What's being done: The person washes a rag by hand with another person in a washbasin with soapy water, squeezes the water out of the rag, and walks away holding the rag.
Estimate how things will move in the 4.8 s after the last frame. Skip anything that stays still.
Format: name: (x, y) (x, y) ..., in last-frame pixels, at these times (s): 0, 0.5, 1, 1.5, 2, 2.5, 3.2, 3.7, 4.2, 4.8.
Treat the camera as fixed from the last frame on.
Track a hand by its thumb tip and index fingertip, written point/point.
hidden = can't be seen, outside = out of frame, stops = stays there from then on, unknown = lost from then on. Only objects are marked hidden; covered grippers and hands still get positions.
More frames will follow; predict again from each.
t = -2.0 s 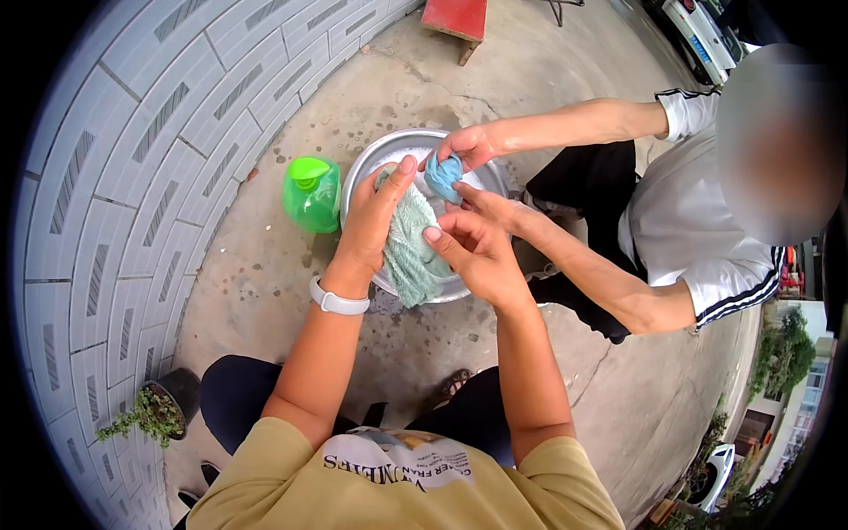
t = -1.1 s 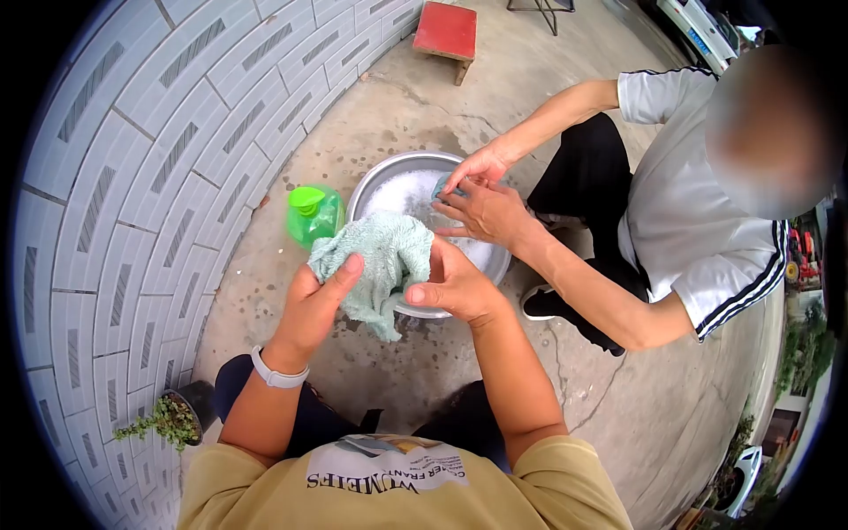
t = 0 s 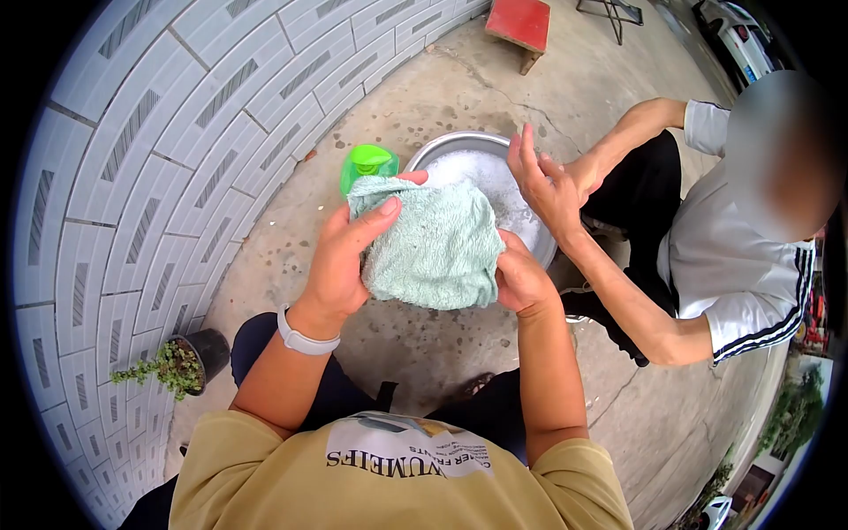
light green rag: (431, 245) (428, 258) (478, 272) (522, 258) (432, 269) (438, 238) (428, 262) (439, 251) (456, 251) (450, 281)
left hand: (387, 189)/(412, 167) (402, 231)/(414, 190) (402, 221)/(403, 209) (431, 223)/(427, 211) (415, 264)/(409, 231) (412, 227)/(431, 217) (419, 225)/(447, 231) (441, 242)/(453, 234) (403, 218)/(401, 180) (464, 283)/(469, 253)
right hand: (479, 237)/(453, 227) (492, 319)/(476, 291) (579, 303)/(536, 280) (527, 240)/(506, 223) (424, 251)/(403, 265) (435, 233)/(411, 238) (435, 230)/(404, 232) (436, 236)/(405, 241) (491, 219)/(447, 206) (465, 266)/(433, 247)

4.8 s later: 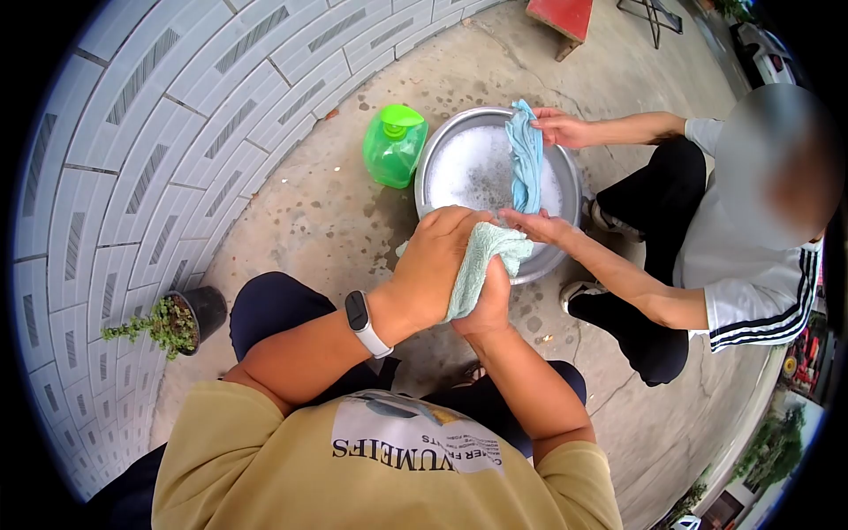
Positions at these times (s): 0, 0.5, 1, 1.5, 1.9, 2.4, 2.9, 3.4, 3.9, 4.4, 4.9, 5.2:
light green rag: (480, 258) (546, 235) (484, 248) (486, 251) (495, 246) (532, 237) (484, 243) (472, 252) (494, 260) (504, 262) (483, 248) (489, 242)
left hand: (495, 262)/(504, 231) (488, 207)/(478, 189) (484, 223)/(512, 221) (498, 241)/(507, 216) (495, 225)/(482, 196) (466, 194)/(499, 204) (478, 200)/(503, 200) (480, 210)/(482, 206) (483, 229)/(490, 218) (459, 204)/(479, 197) (450, 195)/(479, 195) (448, 186)/(477, 189)
right hand: (497, 244)/(465, 220) (527, 256)/(534, 227) (505, 247)/(475, 224) (446, 266)/(447, 228) (451, 284)/(450, 248) (470, 288)/(470, 258) (467, 257)/(474, 204) (449, 266)/(450, 230) (478, 269)/(472, 244) (487, 275)/(491, 244) (482, 267)/(476, 242) (493, 270)/(486, 250)

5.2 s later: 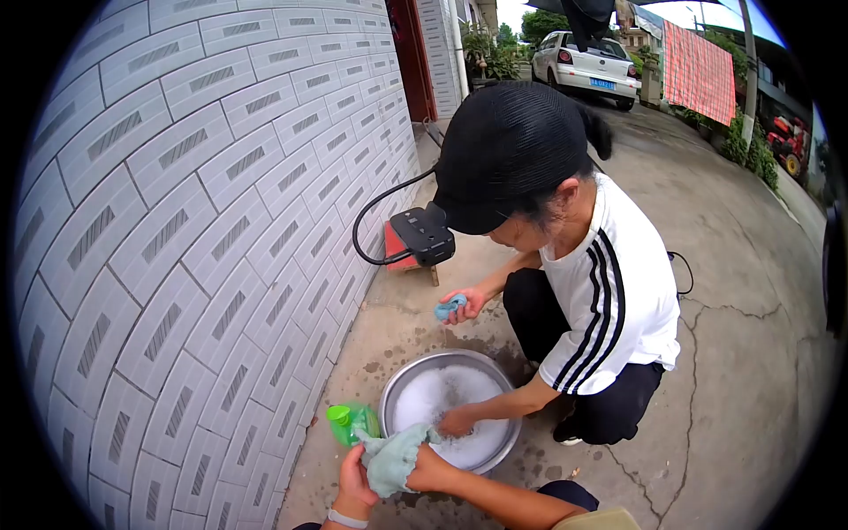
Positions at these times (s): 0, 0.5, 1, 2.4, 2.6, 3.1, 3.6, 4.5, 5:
light green rag: (392, 457) (390, 460) (383, 471) (407, 484) (385, 487) (409, 486) (407, 482) outside (581, 507)
left hand: (360, 441)/(382, 434) (356, 440)/(375, 442) (353, 440)/(361, 449) (419, 487)/(419, 461) (396, 467)/(415, 465) (388, 463)/(410, 464) (382, 481)/(395, 487) outside outside
right hand: (387, 469)/(377, 461) (384, 471)/(377, 464) (379, 487)/(367, 476) (412, 495)/(406, 488) (401, 499)/(391, 484) (406, 504)/(395, 480) (403, 489)/(410, 464) outside (578, 528)/(582, 522)

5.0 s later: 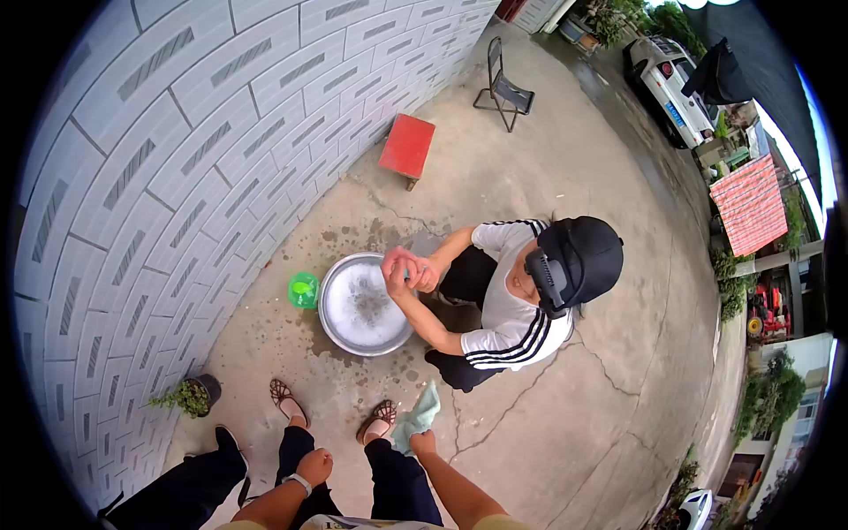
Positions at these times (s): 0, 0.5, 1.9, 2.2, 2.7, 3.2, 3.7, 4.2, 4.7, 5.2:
light green rag: (417, 417) (460, 442) (590, 479) (614, 490) (650, 428) (672, 413) (689, 357) (692, 292) (685, 245) (679, 217)
left hand: (330, 456)/(330, 457) (357, 485)/(357, 484) outside (533, 481)/(528, 477) (526, 412)/(516, 408) (646, 322)/(641, 325) (657, 303)/(652, 305) (653, 240)/(649, 241) (666, 238)/(662, 239) (676, 234)/(671, 235)
right hand: (411, 428)/(414, 425) (469, 440)/(469, 430) (606, 471)/(597, 466) (624, 486)/(619, 480) (663, 420)/(653, 418) (682, 406)/(673, 402) (696, 351)/(688, 350) (699, 289)/(692, 287) (689, 237)/(684, 238) (681, 208)/(676, 208)

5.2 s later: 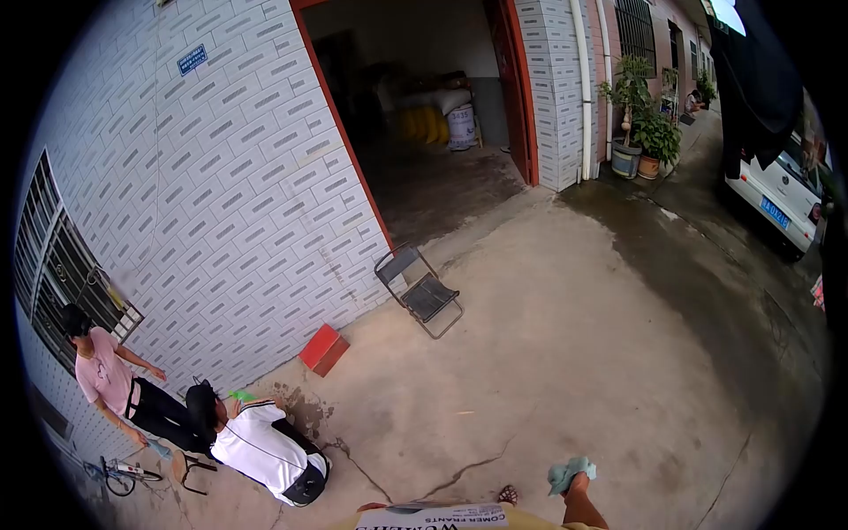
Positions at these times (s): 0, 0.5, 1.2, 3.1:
light green rag: (570, 474) (557, 468) (585, 492) (341, 521)
left hand: (384, 488)/(386, 487) (385, 511)/(386, 509) (399, 509)/(395, 506) outside
right hand: (584, 458)/(574, 457) (567, 454)/(556, 455) (598, 480)/(586, 481) (319, 506)/(320, 512)

